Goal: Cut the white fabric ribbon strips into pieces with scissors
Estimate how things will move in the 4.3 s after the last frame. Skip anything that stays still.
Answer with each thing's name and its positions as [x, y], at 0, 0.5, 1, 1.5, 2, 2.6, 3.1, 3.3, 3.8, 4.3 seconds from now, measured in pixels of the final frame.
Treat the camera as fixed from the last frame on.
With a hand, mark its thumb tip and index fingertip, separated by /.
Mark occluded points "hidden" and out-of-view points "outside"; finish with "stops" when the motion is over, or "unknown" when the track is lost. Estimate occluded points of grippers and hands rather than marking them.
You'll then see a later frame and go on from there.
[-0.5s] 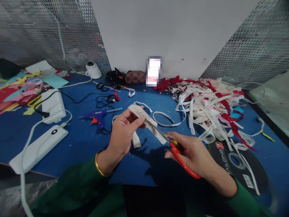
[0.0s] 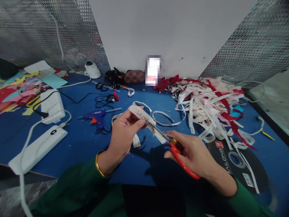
left hand: [148, 120]/[144, 108] [150, 122]/[146, 110] [148, 119]/[145, 109] [148, 119]/[144, 109] [152, 123]/[148, 112] [152, 123]/[147, 111] [151, 123]/[147, 110] [147, 118]/[146, 108] [149, 120]/[145, 110] [150, 123]/[147, 111]

